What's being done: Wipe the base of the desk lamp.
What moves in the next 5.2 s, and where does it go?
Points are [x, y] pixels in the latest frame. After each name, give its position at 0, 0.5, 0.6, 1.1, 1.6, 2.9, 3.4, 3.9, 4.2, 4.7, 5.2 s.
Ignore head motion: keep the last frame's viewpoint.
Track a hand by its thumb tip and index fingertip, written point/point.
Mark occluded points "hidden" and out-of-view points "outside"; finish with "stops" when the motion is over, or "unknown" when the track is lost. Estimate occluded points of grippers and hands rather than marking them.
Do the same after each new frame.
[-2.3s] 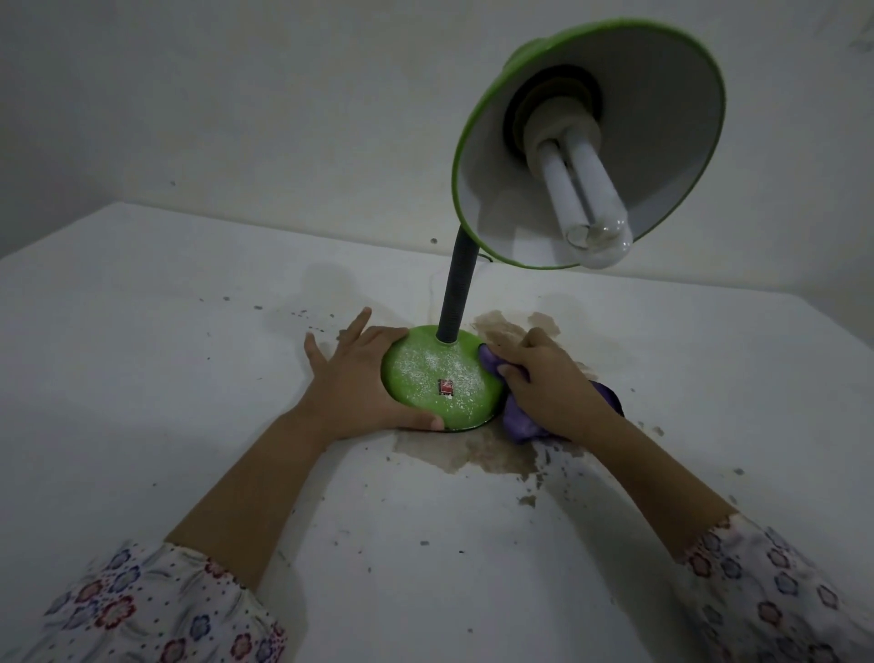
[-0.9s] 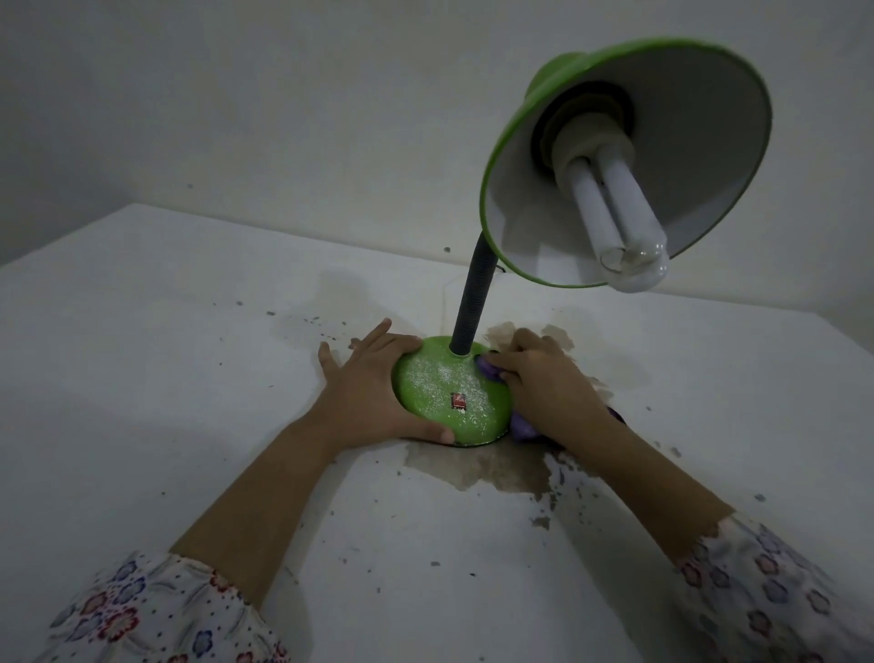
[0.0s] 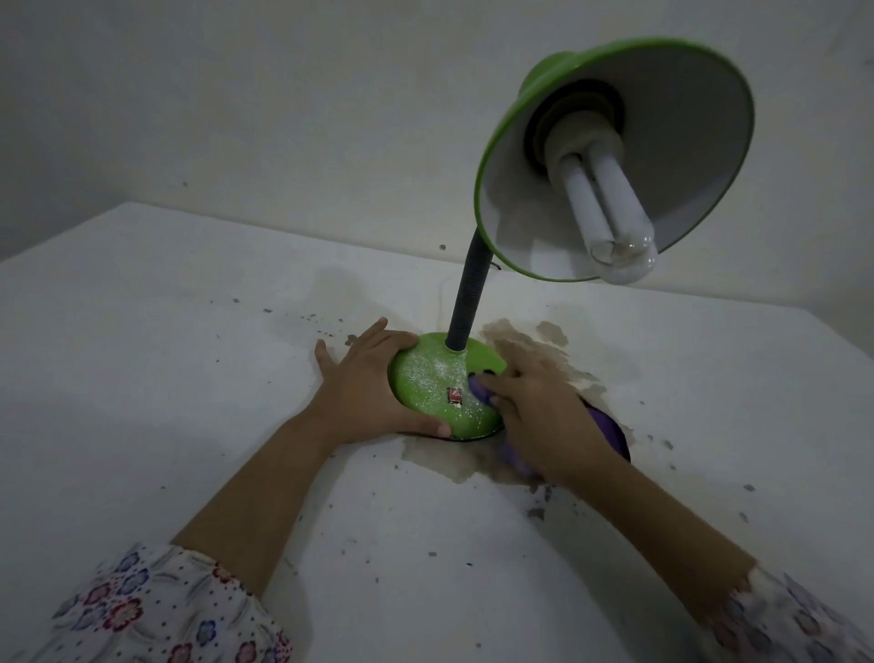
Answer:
purple cloth with black trim: [553, 431] [569, 442] [572, 446] [573, 447] [530, 434] [549, 406] [561, 410] [560, 396] [559, 398] [566, 412] [533, 409]
right hand: [503, 403]/[481, 390] [494, 405]/[477, 389] [493, 423]/[472, 387] [497, 461]/[473, 406] [508, 446]/[475, 419] [520, 419]/[476, 404] [520, 420]/[481, 397] [506, 370]/[474, 349] [503, 369]/[477, 346] [511, 419]/[474, 383] [513, 356]/[501, 340]

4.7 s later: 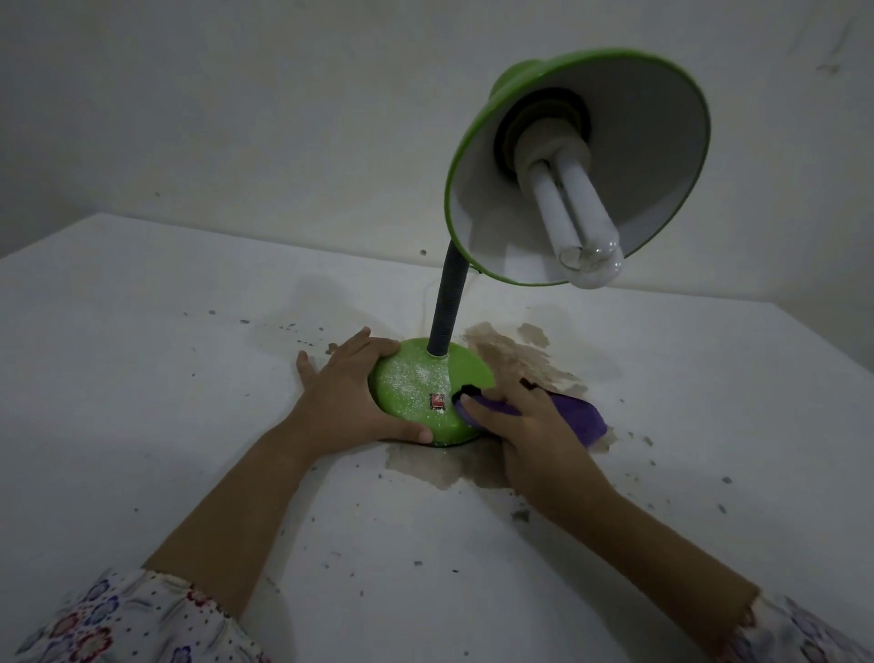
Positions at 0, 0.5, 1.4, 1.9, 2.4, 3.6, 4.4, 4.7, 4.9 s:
purple cloth with black trim: [549, 413] [517, 412] [514, 451] [406, 439] [343, 502] [355, 346] [343, 351] [346, 347] [336, 352]
left hand: [433, 440]/[407, 344] [435, 442]/[407, 344] [426, 372]/[409, 333] [423, 329]/[411, 339] [329, 434]/[354, 368] [384, 295]/[359, 334] [412, 324]/[380, 360] [409, 339]/[417, 327] [393, 350]/[399, 328]
right hand: [495, 422]/[458, 387] [495, 359]/[484, 344] [499, 395]/[495, 392] [408, 422]/[415, 376] [357, 400]/[331, 383] [443, 421]/[478, 343] [443, 424]/[478, 345] stops

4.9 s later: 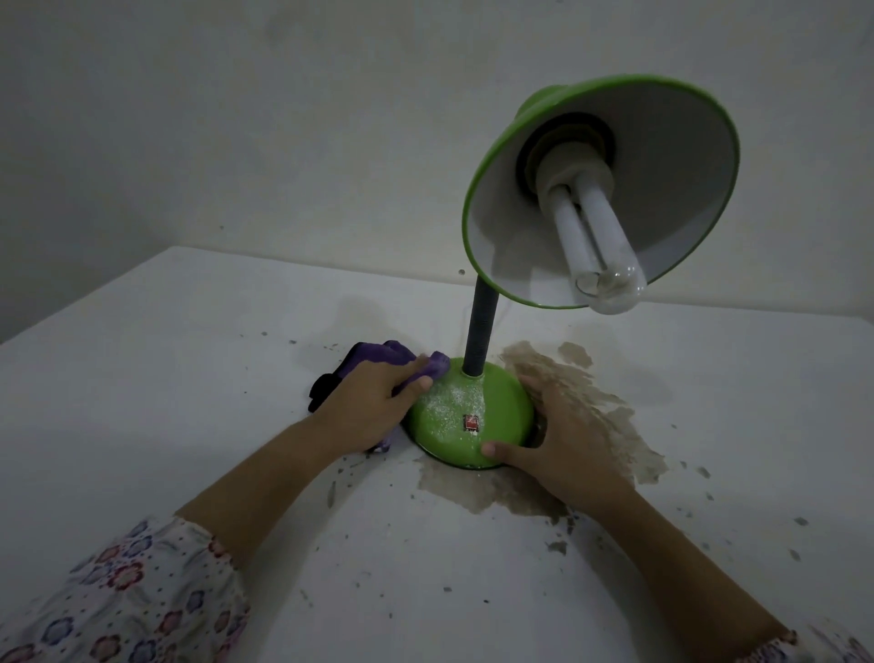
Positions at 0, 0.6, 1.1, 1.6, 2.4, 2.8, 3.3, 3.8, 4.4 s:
purple cloth with black trim: [371, 372] [361, 377] [362, 401] [365, 398] [375, 378] [369, 406] [364, 379] [370, 378] [366, 436]
left hand: [426, 371]/[433, 348] [428, 366]/[427, 346] [432, 414]/[429, 375] [434, 412]/[429, 372] [441, 390]/[448, 357] [437, 425]/[429, 378] [438, 364]/[428, 353] [435, 386]/[440, 352] [419, 461]/[436, 402]

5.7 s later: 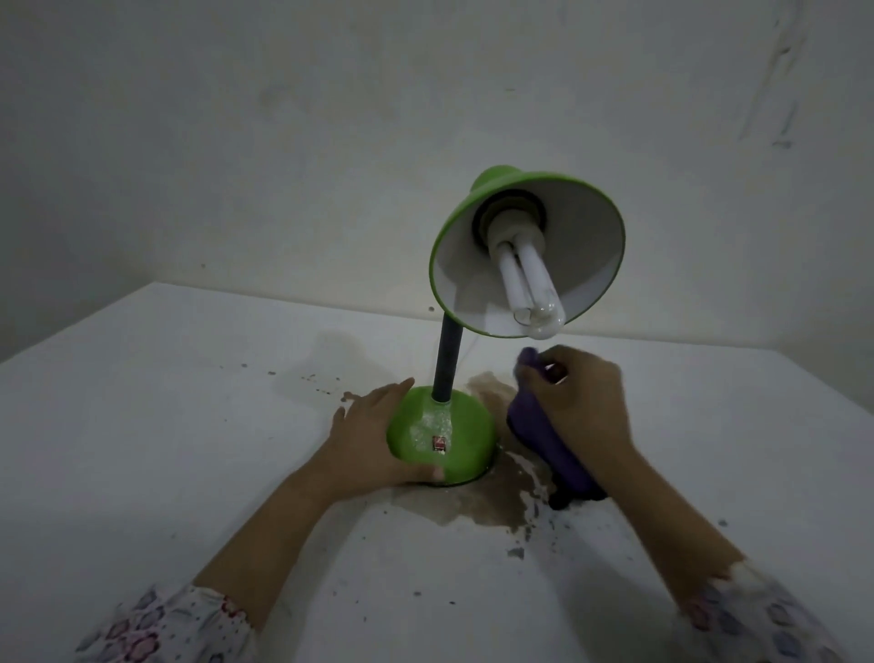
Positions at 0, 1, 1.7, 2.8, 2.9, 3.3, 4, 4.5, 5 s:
purple cloth with black trim: [545, 432] [510, 459] [501, 470] [490, 458] [487, 456] [490, 442] [490, 439] [495, 472] [496, 482]
left hand: [447, 477]/[413, 377] [438, 478]/[405, 376] [439, 479]/[404, 379] [439, 478]/[403, 379] [439, 479]/[403, 380] [439, 485]/[403, 381] [434, 474]/[409, 382] stops
right hand: [528, 356]/[531, 373] [460, 388]/[448, 376] [458, 425]/[443, 410] [466, 422]/[442, 406] [458, 416]/[433, 407] [500, 512]/[449, 458] [482, 459]/[431, 428] [474, 434]/[440, 414] [470, 472]/[459, 452]

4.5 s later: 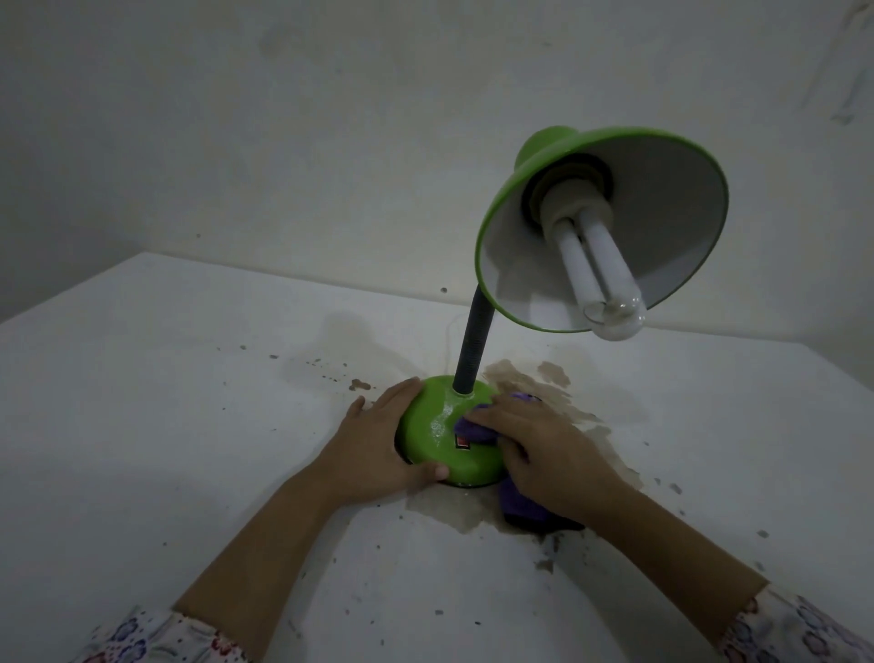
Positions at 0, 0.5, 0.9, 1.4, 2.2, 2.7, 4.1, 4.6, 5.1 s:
right hand: [499, 433]/[461, 409] [493, 474]/[481, 451] [491, 467]/[485, 456] [477, 439]/[461, 427] [454, 416]/[441, 409] [459, 420]/[446, 412] [474, 470]/[464, 459] [485, 427]/[466, 408] [503, 451]/[475, 421]

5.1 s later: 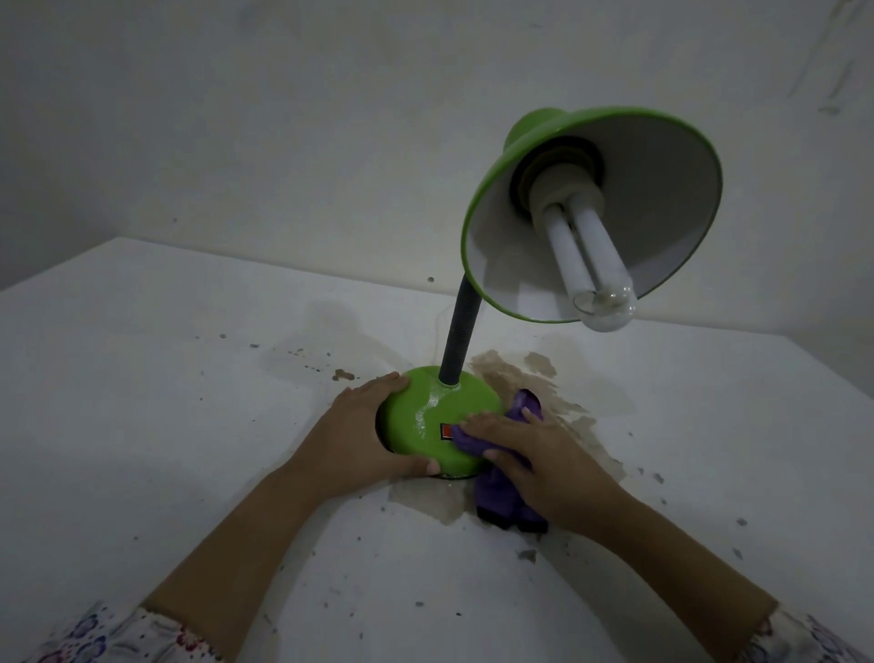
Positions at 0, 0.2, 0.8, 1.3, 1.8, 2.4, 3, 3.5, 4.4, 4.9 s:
purple cloth with black trim: [505, 470] [501, 468] [502, 448] [492, 460] [493, 452] [499, 440] [501, 414] [518, 429] [565, 435] [527, 443]
right hand: [486, 442]/[457, 411] [481, 433]/[459, 410] [485, 386]/[465, 384] [468, 400]/[450, 396] [470, 382]/[450, 381] [484, 387]/[463, 385] [475, 365]/[454, 358] [505, 398]/[470, 382] [584, 380]/[551, 359] [505, 385]/[486, 374]

